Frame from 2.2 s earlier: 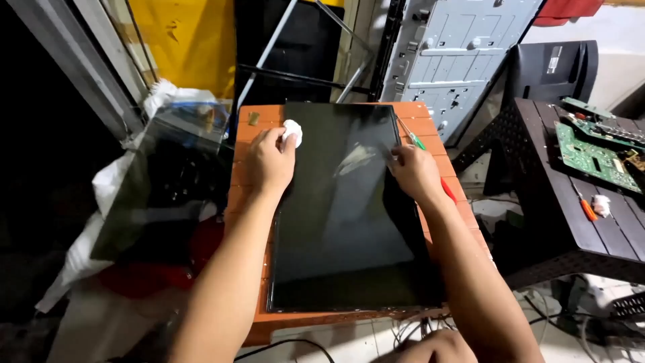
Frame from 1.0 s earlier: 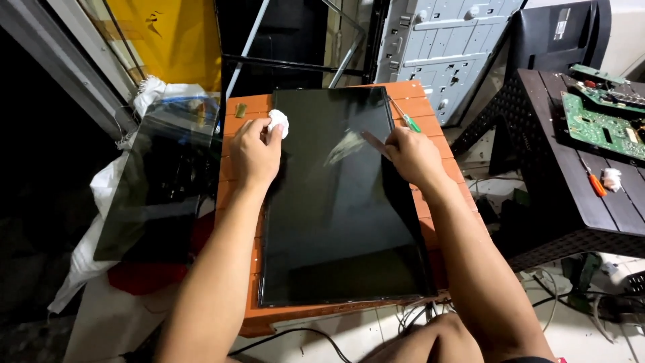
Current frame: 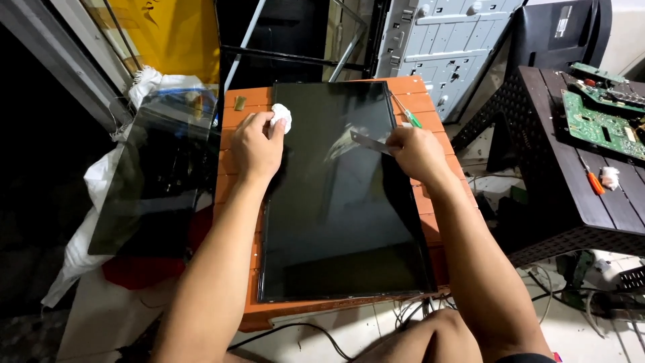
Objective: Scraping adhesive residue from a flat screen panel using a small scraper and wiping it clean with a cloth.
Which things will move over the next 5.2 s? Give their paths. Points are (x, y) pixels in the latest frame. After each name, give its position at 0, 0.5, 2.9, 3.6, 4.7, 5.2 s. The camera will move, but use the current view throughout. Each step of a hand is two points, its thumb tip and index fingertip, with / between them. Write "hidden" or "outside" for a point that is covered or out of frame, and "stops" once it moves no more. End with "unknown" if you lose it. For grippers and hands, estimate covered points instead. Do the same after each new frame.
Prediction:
crumpled white cloth: (281, 117) (291, 121) hidden (297, 132) stops
thin metal scraper blade: (370, 142) (364, 151) hidden (383, 145) (385, 138) (377, 144)
left hand: (282, 122)/(273, 117) (291, 126)/(283, 122) (321, 138)/(321, 135) (298, 137)/(289, 131) (299, 132)/(291, 126) (292, 134)/(287, 130)
right hand: (393, 151)/(389, 147) (387, 155)/(384, 152) (345, 145)/(356, 151) (394, 154)/(395, 148) (399, 151)/(401, 142) (397, 154)/(399, 149)

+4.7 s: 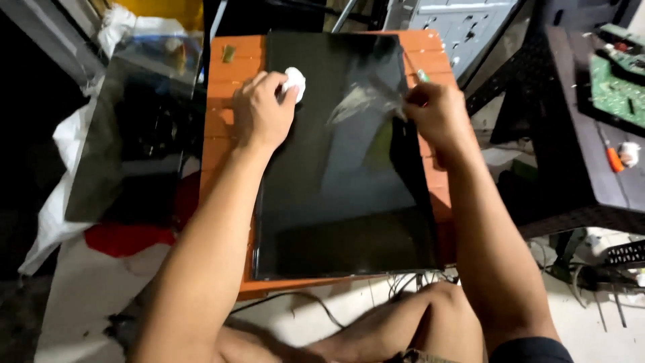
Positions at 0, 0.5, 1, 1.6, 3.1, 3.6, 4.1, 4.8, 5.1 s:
thin metal scraper blade: (390, 101) (381, 107) (377, 114) (383, 114) (374, 100) stops
left hand: (296, 89)/(287, 82) (289, 90)/(283, 85) (294, 93)/(287, 90) (296, 97)/(289, 90) (291, 96)/(285, 95) stops
right hand: (405, 116)/(407, 106) (402, 119)/(405, 114) (405, 129)/(404, 121) (409, 126)/(409, 123) (399, 114)/(399, 111) (399, 107)/(396, 102) (397, 113)/(393, 104) (399, 109)/(396, 102) (400, 110)/(398, 104)

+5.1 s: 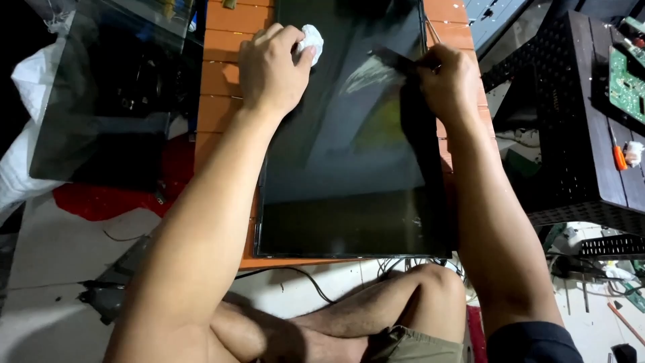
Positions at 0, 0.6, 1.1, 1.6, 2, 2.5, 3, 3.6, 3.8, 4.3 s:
crumpled white cloth: (310, 42) (311, 42) (308, 44) (308, 42) (309, 44) (308, 43) (308, 46) (301, 43) (300, 45) (351, 54)
thin metal scraper blade: (395, 61) (393, 67) (397, 65) (397, 62) (394, 61) (394, 63) (394, 62) (392, 65) (384, 65) (366, 28)
left hand: (307, 48)/(301, 45) (308, 48)/(301, 41) (306, 49)/(300, 43) (306, 48)/(298, 43) (306, 49)/(299, 43) (305, 49)/(299, 43) (305, 51)/(300, 48) (295, 52)/(288, 42) (294, 53)/(285, 42) (345, 63)/(339, 47)
right hand: (425, 72)/(424, 65) (423, 77)/(422, 71) (426, 76)/(425, 70) (424, 73)/(425, 68) (423, 73)/(422, 69) (419, 75)/(421, 71) (419, 76)/(421, 70) (414, 68)/(415, 63) (412, 72)/(410, 69) (381, 69)/(377, 62)

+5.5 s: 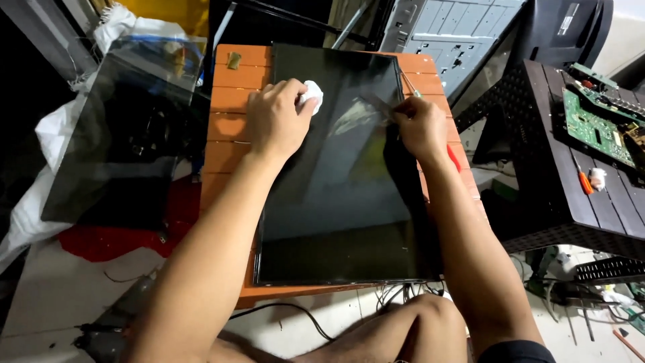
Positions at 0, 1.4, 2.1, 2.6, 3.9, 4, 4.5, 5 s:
thin metal scraper blade: (379, 106) (380, 109) (379, 107) (391, 102) (379, 102) (379, 102) (369, 108) (363, 107)
left hand: (314, 101)/(305, 92) (315, 101)/(306, 92) (317, 105)/(309, 95) (317, 101)/(308, 92) (312, 112)/(305, 99) (312, 111)/(305, 96) (308, 112)/(303, 99) (317, 115)/(313, 103)
right hand: (395, 119)/(397, 112) (396, 120)/(400, 115) (396, 123)/(398, 116) (399, 121)/(398, 111) (390, 124)/(390, 115) (393, 123)/(393, 115) (388, 117)/(387, 116) (376, 130)/(376, 112)

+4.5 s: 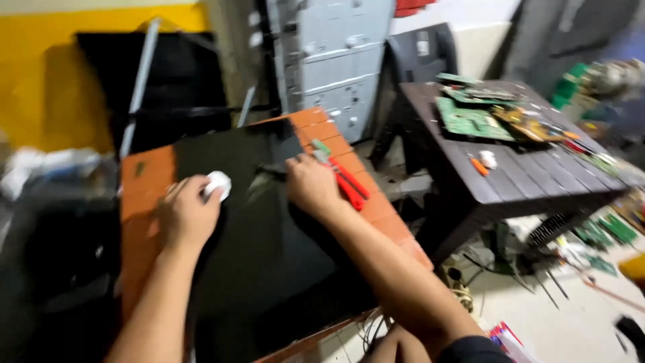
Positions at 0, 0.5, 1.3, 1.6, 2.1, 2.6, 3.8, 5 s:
thin metal scraper blade: (274, 171) (269, 172) (299, 166) (302, 170) (298, 173) (297, 172) (288, 174) (307, 162)
right hand: (294, 173)/(293, 172) (287, 188)/(281, 173) (312, 175)/(313, 170) (312, 180)/(308, 168) (309, 185)/(301, 171) (312, 182)/(302, 170) (297, 183)/(292, 173) (321, 172)/(312, 161)

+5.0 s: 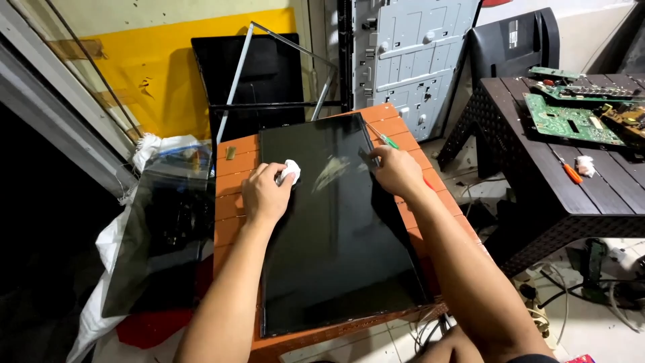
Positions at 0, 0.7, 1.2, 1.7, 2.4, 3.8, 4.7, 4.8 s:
thin metal scraper blade: (367, 159) (364, 159) (365, 162) (365, 166) (369, 165) (367, 166) (370, 170) (366, 174)

